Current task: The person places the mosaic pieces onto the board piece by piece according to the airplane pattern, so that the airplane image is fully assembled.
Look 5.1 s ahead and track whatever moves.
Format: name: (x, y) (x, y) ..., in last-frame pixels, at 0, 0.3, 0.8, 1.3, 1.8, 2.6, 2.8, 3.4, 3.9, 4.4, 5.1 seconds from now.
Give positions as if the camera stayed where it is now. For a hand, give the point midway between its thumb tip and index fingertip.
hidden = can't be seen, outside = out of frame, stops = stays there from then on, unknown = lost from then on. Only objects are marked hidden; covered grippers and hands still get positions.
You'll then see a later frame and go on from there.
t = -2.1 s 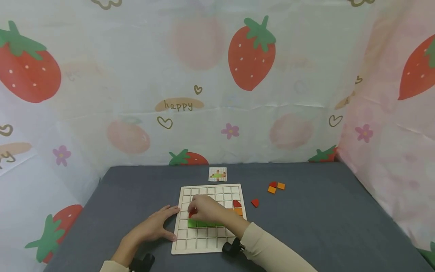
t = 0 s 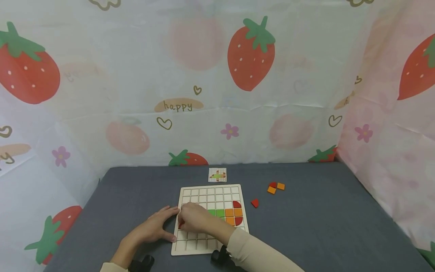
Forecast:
right hand: (182, 221) (182, 221) (184, 221) (188, 210) (207, 198) (243, 189) (250, 186) (265, 181) (270, 181) (271, 184) (271, 184)

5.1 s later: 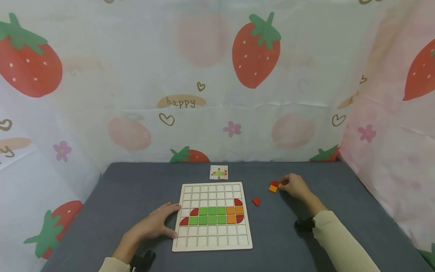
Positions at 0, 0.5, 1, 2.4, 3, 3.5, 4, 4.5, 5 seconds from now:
orange square mosaic piece: (281, 184) (274, 184) (260, 186) (232, 189) (220, 194) (214, 198) (212, 200) stops
right hand: (272, 183) (265, 183) (253, 183) (226, 187) (215, 190) (209, 195) (207, 197) stops

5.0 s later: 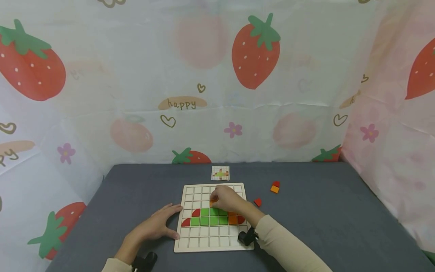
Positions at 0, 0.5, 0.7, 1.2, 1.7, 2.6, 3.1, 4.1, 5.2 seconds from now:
right hand: (209, 200) (212, 192) (220, 187) (240, 177) (257, 175) (268, 181) stops

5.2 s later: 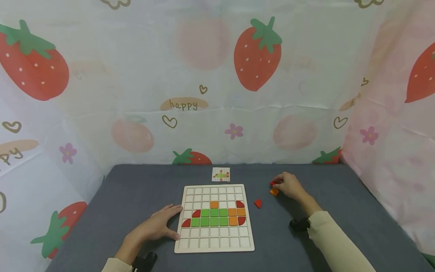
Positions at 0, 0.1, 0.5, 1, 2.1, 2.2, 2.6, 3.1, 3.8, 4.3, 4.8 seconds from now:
red quarter-circle mosaic piece: (274, 183) (273, 182) (269, 183) (265, 182) (250, 178) (249, 179) (242, 180) (235, 182) (224, 186) (216, 192) (214, 196)
right hand: (266, 181) (265, 180) (262, 181) (258, 180) (244, 177) (242, 177) (237, 178) (230, 180) (219, 184) (212, 190) (211, 193)

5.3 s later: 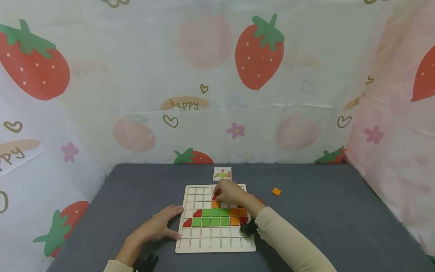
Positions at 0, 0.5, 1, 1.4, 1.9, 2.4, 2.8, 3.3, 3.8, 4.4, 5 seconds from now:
right hand: (212, 193) (213, 190) (229, 187) (247, 185) (263, 185) (268, 186) stops

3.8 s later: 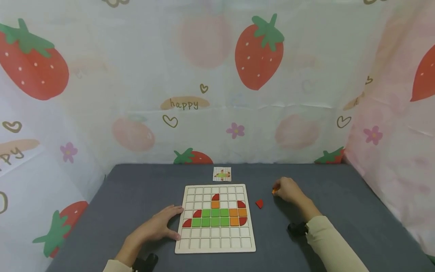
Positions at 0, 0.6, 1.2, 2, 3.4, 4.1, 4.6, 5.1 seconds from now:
orange square mosaic piece: (275, 191) (275, 191) (275, 191) (275, 191) (271, 193) (262, 197) (254, 199) (247, 200)
right hand: (267, 188) (268, 188) (267, 188) (268, 189) (264, 189) (255, 192) (247, 194) (241, 196)

